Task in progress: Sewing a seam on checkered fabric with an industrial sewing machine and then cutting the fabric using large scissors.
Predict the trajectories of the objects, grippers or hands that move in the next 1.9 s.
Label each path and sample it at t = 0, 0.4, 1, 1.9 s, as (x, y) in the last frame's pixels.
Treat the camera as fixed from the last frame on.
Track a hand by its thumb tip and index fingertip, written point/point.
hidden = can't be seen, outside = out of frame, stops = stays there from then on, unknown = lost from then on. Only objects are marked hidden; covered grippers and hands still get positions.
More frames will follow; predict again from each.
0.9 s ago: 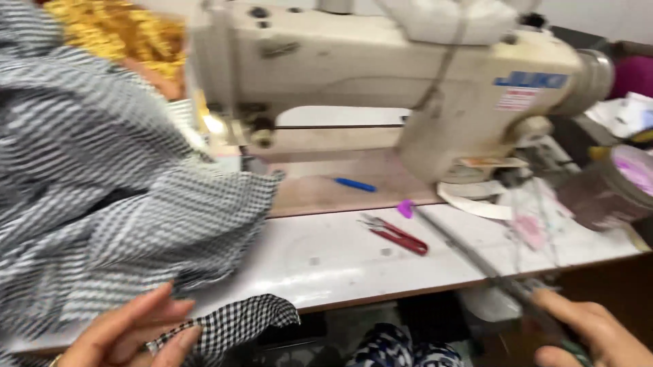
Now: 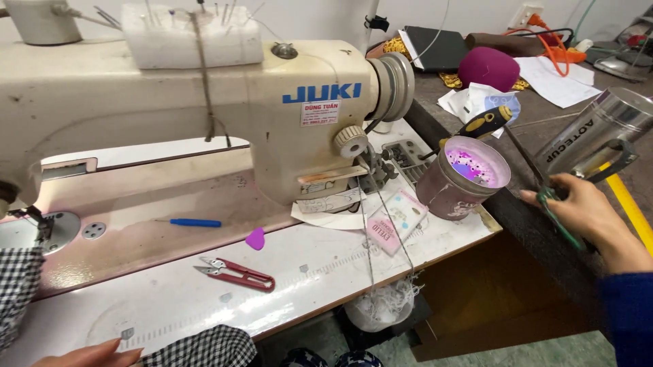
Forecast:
large green-handled scissors: (543, 186) (530, 150) (505, 191) (505, 191)
checkered fabric strip: (176, 365) (230, 339) (313, 306) (475, 285)
right hand: (521, 196)/(550, 182) (511, 166)/(516, 146) unknown

